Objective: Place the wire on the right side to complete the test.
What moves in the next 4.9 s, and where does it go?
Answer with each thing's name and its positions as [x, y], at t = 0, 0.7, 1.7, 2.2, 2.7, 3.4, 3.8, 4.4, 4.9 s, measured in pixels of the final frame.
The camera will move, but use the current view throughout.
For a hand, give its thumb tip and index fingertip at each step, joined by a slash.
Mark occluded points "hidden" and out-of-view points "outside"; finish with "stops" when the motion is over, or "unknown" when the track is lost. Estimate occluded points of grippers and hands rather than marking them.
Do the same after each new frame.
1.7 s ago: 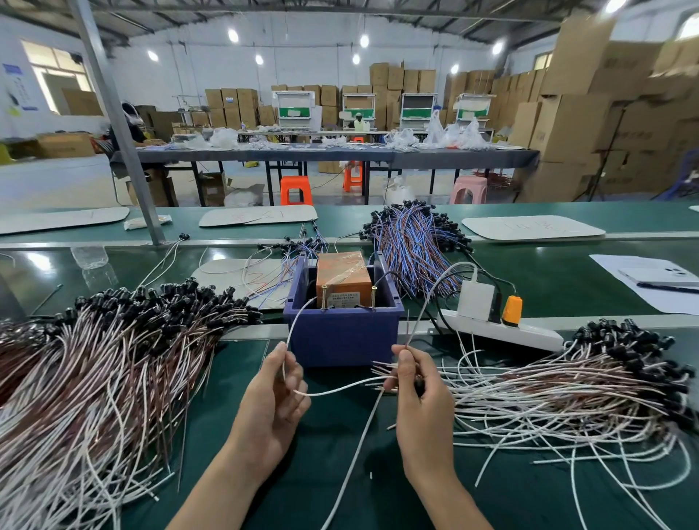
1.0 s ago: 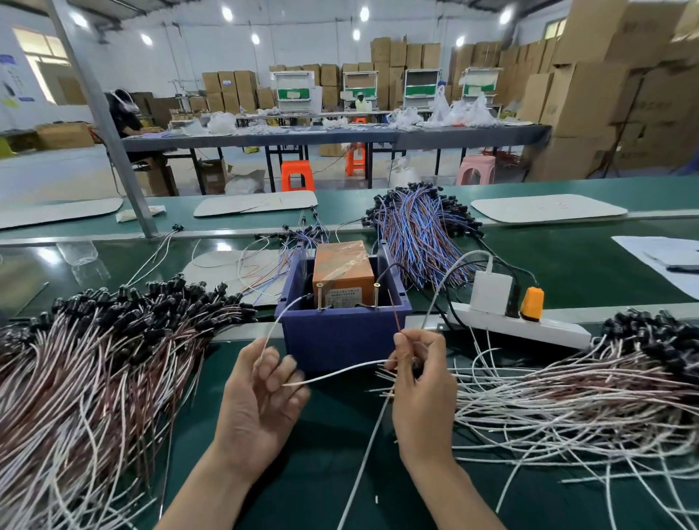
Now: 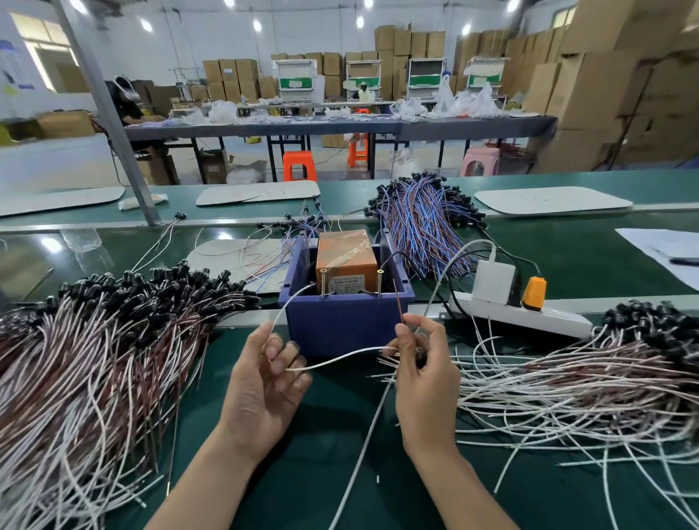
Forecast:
left hand: [276, 318]/[269, 356] [274, 317]/[269, 356] [273, 318]/[268, 356] [273, 317]/[269, 356] [277, 318]/[270, 356] [280, 322]/[272, 358] [276, 318]/[271, 356] [266, 320]/[267, 355] [254, 329]/[263, 347]
right hand: [402, 329]/[399, 321] [402, 329]/[396, 322] [403, 330]/[397, 322] [402, 330]/[396, 323] [402, 329]/[397, 323] [399, 337]/[402, 314] [401, 331]/[395, 322] [403, 335]/[395, 330] [433, 339]/[412, 337]

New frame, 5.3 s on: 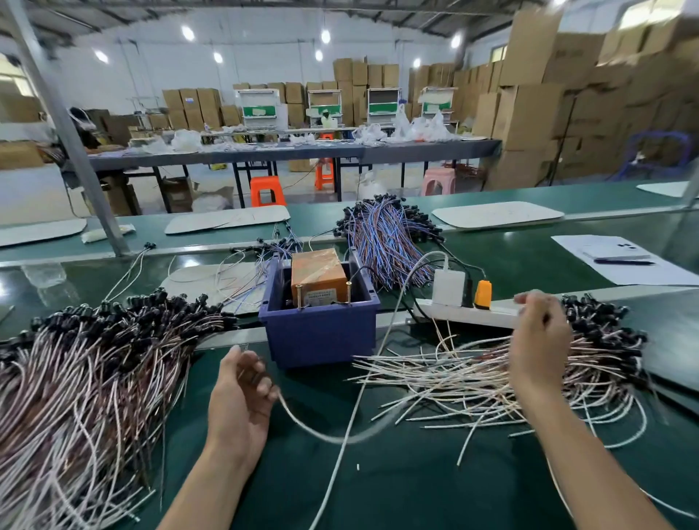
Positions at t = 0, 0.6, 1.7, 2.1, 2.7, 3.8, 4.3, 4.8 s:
white and brown wire with bulb socket: hidden hidden hidden hidden [221, 358] [323, 364] [329, 383] [330, 402]
left hand: [240, 342]/[254, 356] [240, 339]/[256, 354] [176, 340]/[177, 327] [179, 344]/[178, 327] [276, 363]/[273, 317] [324, 368]/[335, 347] [306, 359]/[322, 346] [319, 367]/[325, 340]
right hand: [537, 297]/[513, 300] [542, 298]/[563, 276] [354, 356]/[342, 344] [356, 356]/[344, 343] [340, 352]/[328, 339] [412, 326]/[393, 357] [377, 335]/[359, 340] [330, 368]/[314, 366]

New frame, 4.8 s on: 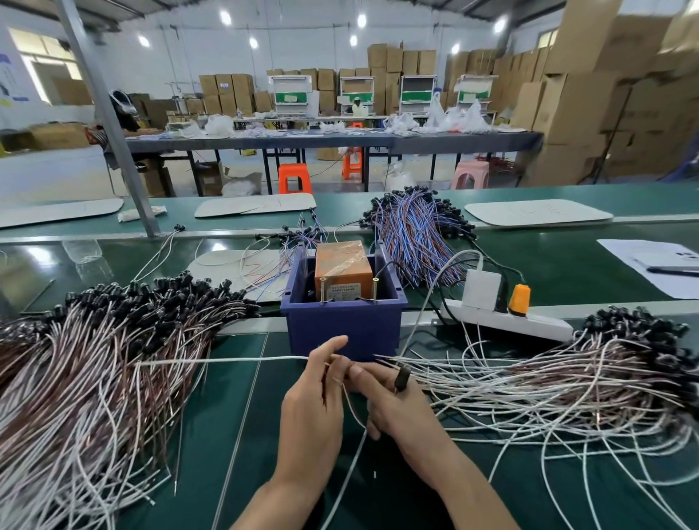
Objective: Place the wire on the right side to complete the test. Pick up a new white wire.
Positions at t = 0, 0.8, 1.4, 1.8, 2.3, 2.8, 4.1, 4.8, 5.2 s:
white and brown wire with bulb socket: [349, 404] [354, 405] [348, 362] [344, 366] [328, 370] [338, 362] [351, 393] [347, 385] [347, 387]
left hand: [340, 367]/[348, 339] [342, 364]/[349, 346] [314, 348]/[331, 338] [301, 343]/[299, 320] [263, 351]/[245, 325] [266, 349]/[266, 324] [277, 335]/[285, 349] [294, 336]/[300, 344] [296, 338]/[302, 349]
right hand: [351, 368]/[335, 364] [339, 382]/[348, 385] [352, 368]/[349, 366] [352, 368]/[347, 365] [350, 367]/[345, 368] [371, 352]/[366, 351] [408, 340]/[393, 340] [384, 323]/[383, 323] [381, 325]/[379, 326]

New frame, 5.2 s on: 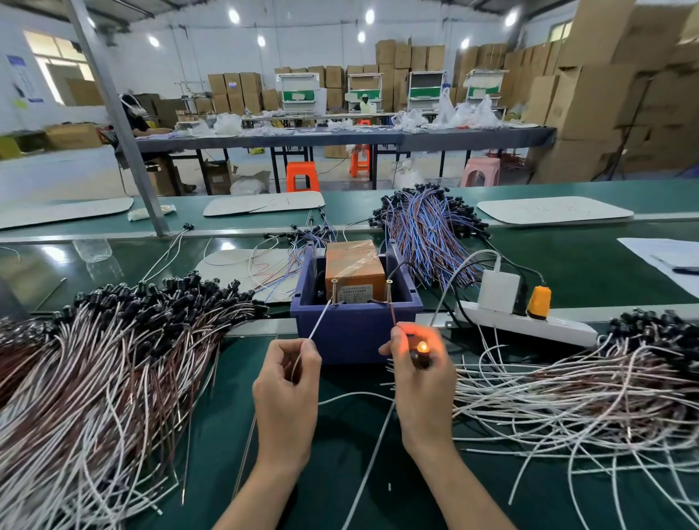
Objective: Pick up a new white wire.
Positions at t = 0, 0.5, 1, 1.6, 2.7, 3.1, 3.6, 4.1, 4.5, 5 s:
white and brown wire with bulb socket: [360, 393] [360, 395] [359, 399] [359, 407] [479, 427] [564, 333] hidden hidden hidden hidden
left hand: [307, 342]/[313, 354] [310, 343]/[316, 353] [286, 338]/[296, 347] [282, 340]/[293, 347] [472, 438]/[476, 420] [585, 329]/[574, 330] [521, 372]/[521, 358] [245, 403]/[242, 379] [249, 364]/[227, 333] [245, 346]/[232, 322]
right hand: [395, 329]/[393, 330] [397, 330]/[391, 331] [406, 340]/[408, 337] [412, 348]/[413, 347] [545, 321]/[506, 323] [650, 304]/[636, 306] [561, 367]/[571, 329] [345, 377]/[333, 362] [353, 382]/[341, 365] [364, 375]/[353, 359]

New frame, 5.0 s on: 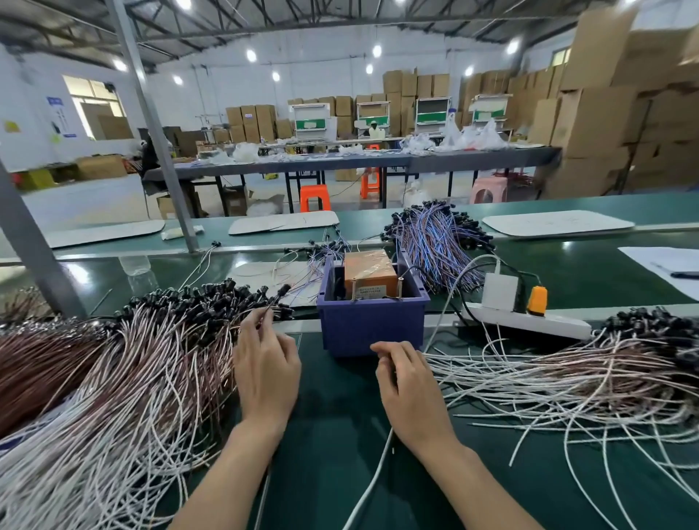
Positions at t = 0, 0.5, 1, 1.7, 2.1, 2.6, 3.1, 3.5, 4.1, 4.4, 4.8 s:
white and brown wire with bulb socket: [260, 321] [360, 361] [370, 362] [365, 361] [363, 356] [352, 378] [371, 384] [373, 370] [376, 376] [377, 381] [377, 384]
left hand: [278, 336]/[267, 316] [397, 402]/[419, 368] [361, 364]/[375, 347] [366, 357]/[348, 310] [326, 341]/[333, 327] [278, 342]/[294, 336] [312, 325]/[326, 345] [314, 324]/[320, 306] [328, 322]/[333, 324] [328, 328]/[330, 333] [331, 332]/[333, 336]
right hand: [381, 359]/[371, 346] [421, 335]/[393, 326] [415, 339]/[399, 328] [360, 365]/[348, 357] [365, 365]/[357, 354] [382, 355]/[366, 352] [417, 326]/[418, 330] [419, 322]/[413, 314] [418, 320]/[414, 314] [417, 320]/[415, 311] [414, 321]/[411, 316]

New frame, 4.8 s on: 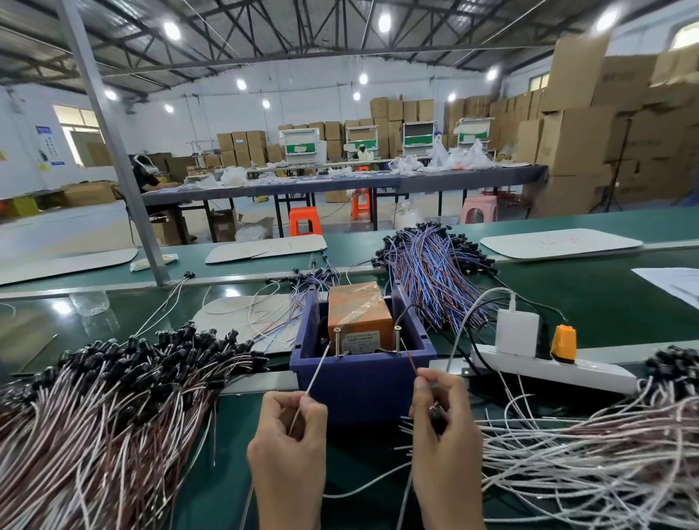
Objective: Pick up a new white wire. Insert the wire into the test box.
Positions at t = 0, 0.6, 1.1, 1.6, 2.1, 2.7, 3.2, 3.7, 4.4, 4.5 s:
white and brown wire with bulb socket: [371, 483] [371, 484] [372, 484] [369, 484] [400, 486] [436, 470] [421, 448] [414, 430] [386, 411] [379, 417]
left hand: [310, 400]/[312, 407] [314, 402]/[316, 410] [315, 405]/[314, 414] [279, 395]/[290, 398] [328, 412]/[311, 371] [434, 474]/[433, 463] [411, 450]/[411, 444] [399, 444]/[400, 439] [361, 423]/[363, 425] [361, 425]/[357, 412]
right hand: [419, 389]/[415, 380] [418, 391]/[411, 380] [415, 408]/[411, 420] [430, 392]/[415, 385] [467, 398]/[436, 402] [476, 392]/[442, 428] [522, 375]/[498, 406] [501, 383]/[490, 374] [509, 382]/[500, 369] [492, 384]/[481, 370]

